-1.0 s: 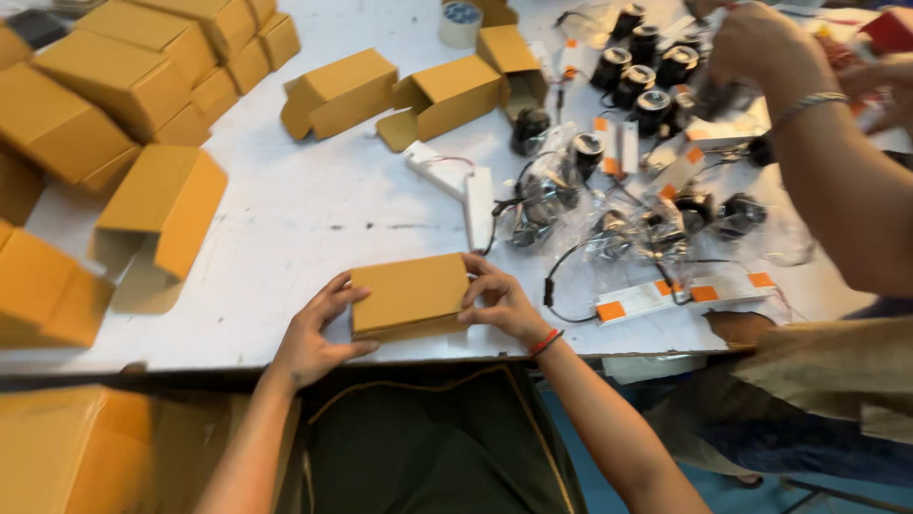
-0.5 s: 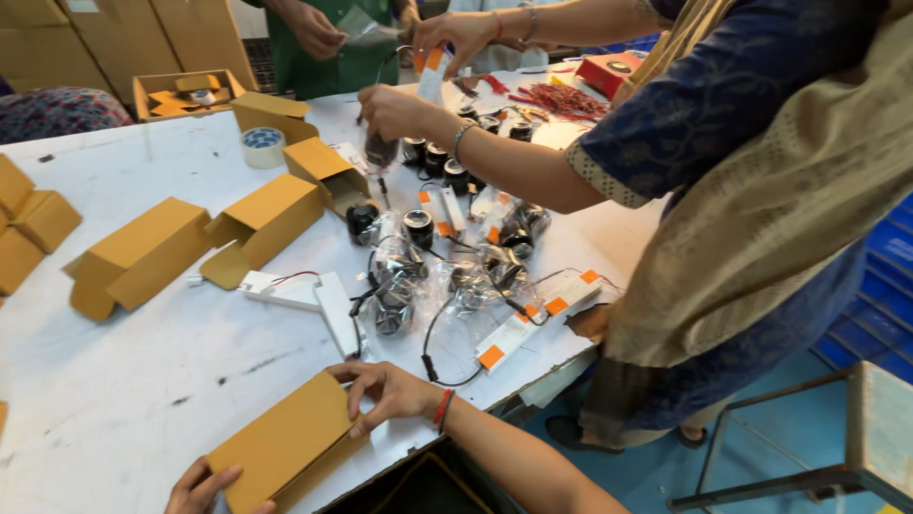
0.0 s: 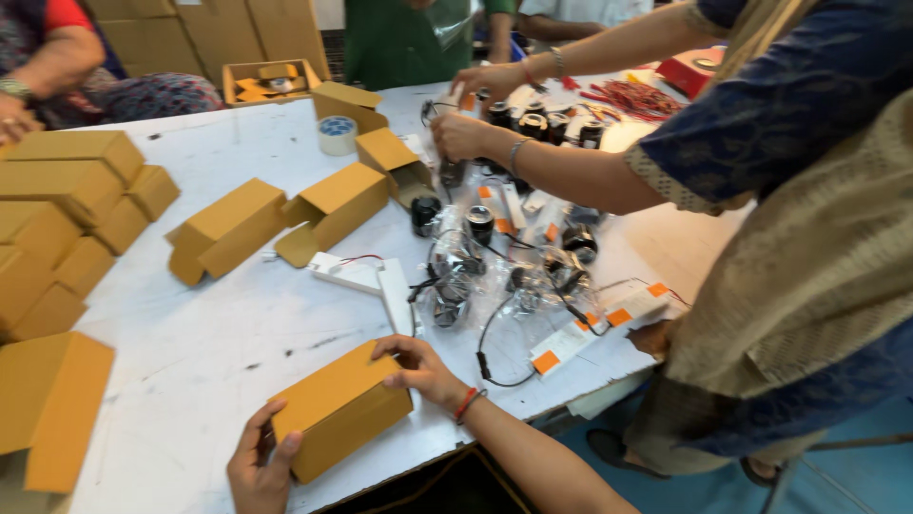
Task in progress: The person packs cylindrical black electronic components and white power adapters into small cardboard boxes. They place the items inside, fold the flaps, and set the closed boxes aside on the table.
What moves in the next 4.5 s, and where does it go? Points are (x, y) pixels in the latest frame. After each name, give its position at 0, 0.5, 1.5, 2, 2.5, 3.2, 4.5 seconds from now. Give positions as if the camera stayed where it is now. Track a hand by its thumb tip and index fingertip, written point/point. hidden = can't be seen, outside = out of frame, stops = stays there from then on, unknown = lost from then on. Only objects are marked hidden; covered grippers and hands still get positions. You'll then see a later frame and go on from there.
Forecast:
left hand: (296, 431)/(281, 405) (306, 426)/(288, 400) (288, 423)/(288, 405) (258, 436)/(280, 381) (261, 441)/(259, 381) (260, 437)/(259, 380) (121, 503)/(176, 433)
right hand: (391, 382)/(379, 358) (393, 361)/(380, 349) (389, 346)/(374, 350) (405, 334)/(361, 339) (410, 332)/(366, 333) (411, 332)/(369, 331) (470, 301)/(422, 312)

